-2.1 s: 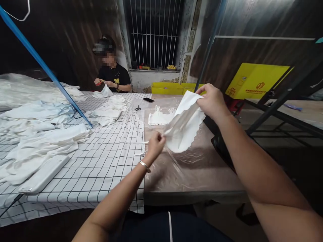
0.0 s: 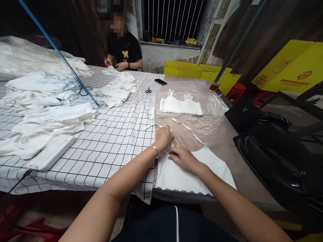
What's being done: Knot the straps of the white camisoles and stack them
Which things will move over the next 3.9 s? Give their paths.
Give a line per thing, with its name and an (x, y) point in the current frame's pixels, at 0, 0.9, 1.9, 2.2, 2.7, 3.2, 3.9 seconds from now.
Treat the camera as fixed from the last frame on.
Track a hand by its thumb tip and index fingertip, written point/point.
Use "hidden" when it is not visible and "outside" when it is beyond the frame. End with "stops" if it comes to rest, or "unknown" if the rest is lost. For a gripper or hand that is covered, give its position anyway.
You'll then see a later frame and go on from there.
left hand: (171, 136)/(170, 132) (173, 108)/(177, 85) (183, 151)/(187, 162) (177, 148)/(176, 154) (164, 128)/(176, 128) (182, 166)/(177, 160) (183, 162)/(180, 166)
right hand: (170, 158)/(169, 157) (172, 149)/(172, 149) (187, 151)/(181, 144) (180, 144)/(180, 141) (185, 143)/(186, 144) (190, 152)/(190, 146) (184, 160)/(185, 158)

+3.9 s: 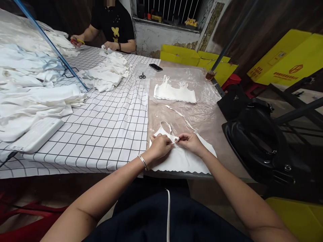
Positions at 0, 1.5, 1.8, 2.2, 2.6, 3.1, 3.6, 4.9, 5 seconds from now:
white scalloped camisole: (182, 156) (180, 157) (180, 157) (180, 157) (180, 157) (180, 157) (180, 157) (178, 154) (178, 151)
right hand: (174, 142)/(176, 141) (174, 141)/(178, 135) (173, 144)/(176, 136) (175, 143)/(180, 139) (174, 142)/(180, 139) (175, 142)/(180, 141) (171, 142)/(180, 136) (181, 119)/(185, 117) (180, 118)/(184, 116)

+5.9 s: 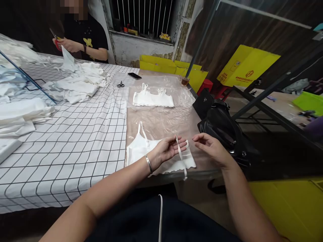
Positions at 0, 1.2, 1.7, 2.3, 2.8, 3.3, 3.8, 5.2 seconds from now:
left hand: (176, 136)/(181, 138) (176, 134)/(178, 133) (174, 134)/(175, 132) (174, 132)/(177, 129) (174, 140)/(169, 141) (173, 150)/(171, 151) (173, 147)/(174, 151) (173, 148)/(172, 147)
right hand: (193, 148)/(191, 144) (192, 164)/(190, 169) (194, 177)/(197, 176) (187, 162)/(185, 165) (192, 141)/(190, 140) (180, 141)/(182, 137) (176, 145)/(177, 142) (164, 117)/(166, 115)

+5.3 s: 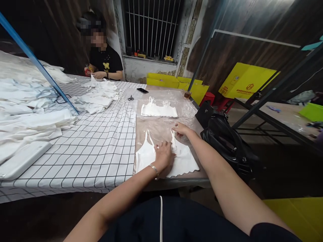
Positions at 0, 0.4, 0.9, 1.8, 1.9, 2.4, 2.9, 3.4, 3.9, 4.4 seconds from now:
white scalloped camisole: (166, 161) (166, 160) (167, 120) (158, 106) (160, 109) stops
white scalloped camisole: hidden hidden hidden hidden hidden (99, 100) (134, 116) (162, 121) (167, 101) (163, 144)
left hand: (172, 153)/(171, 146) (138, 165)/(135, 169) (139, 114)/(139, 110) (145, 111)/(144, 109) (137, 107)/(136, 105) (101, 90)/(104, 91) (138, 94)/(137, 94) (128, 119)/(131, 117) (137, 88)/(137, 87) (137, 150)/(140, 148)
right hand: (171, 126)/(175, 125) (190, 160)/(197, 163) (191, 116)/(193, 114) (174, 112)/(176, 112) (176, 112)/(179, 111) (179, 116)/(180, 114) (140, 104)/(144, 97) (186, 115)/(188, 114) unknown

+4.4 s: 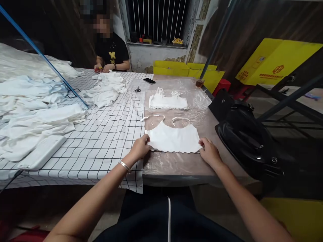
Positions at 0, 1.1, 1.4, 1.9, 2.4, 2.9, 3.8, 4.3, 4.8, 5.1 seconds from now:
white scalloped camisole: (173, 139) (176, 136) (176, 151) (175, 159) (172, 159) (175, 157) stops
left hand: (146, 145)/(149, 142) (146, 139)/(149, 134) (143, 166)/(147, 165) (151, 125)/(155, 123) unknown
right hand: (202, 149)/(198, 145) (207, 136)/(210, 134) (207, 160)/(211, 158) (162, 142)/(163, 142) (154, 120)/(155, 119) (159, 104)/(158, 97) (160, 145)/(157, 145) (168, 133)/(169, 133) (167, 136)/(170, 135) (164, 139)/(166, 137)

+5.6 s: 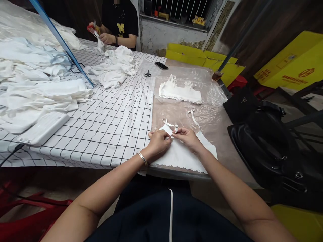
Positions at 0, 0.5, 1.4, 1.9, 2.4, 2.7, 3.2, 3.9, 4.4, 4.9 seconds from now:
left hand: (171, 139)/(171, 141) (171, 138)/(170, 142) (169, 166)/(171, 151) (205, 150)/(206, 149) (202, 122)/(201, 124) (202, 103)/(207, 101) (221, 116)/(226, 115) (212, 124)/(220, 122) (193, 148)/(189, 144) (195, 146)/(193, 147)
right hand: (171, 135)/(173, 133) (171, 136)/(172, 136) (163, 114)/(165, 110) (195, 123)/(201, 124) (189, 145)/(191, 148) (189, 145)/(190, 148) (219, 125)/(212, 125) (212, 128)/(209, 129) (206, 131)/(208, 132) (200, 142)/(199, 143)

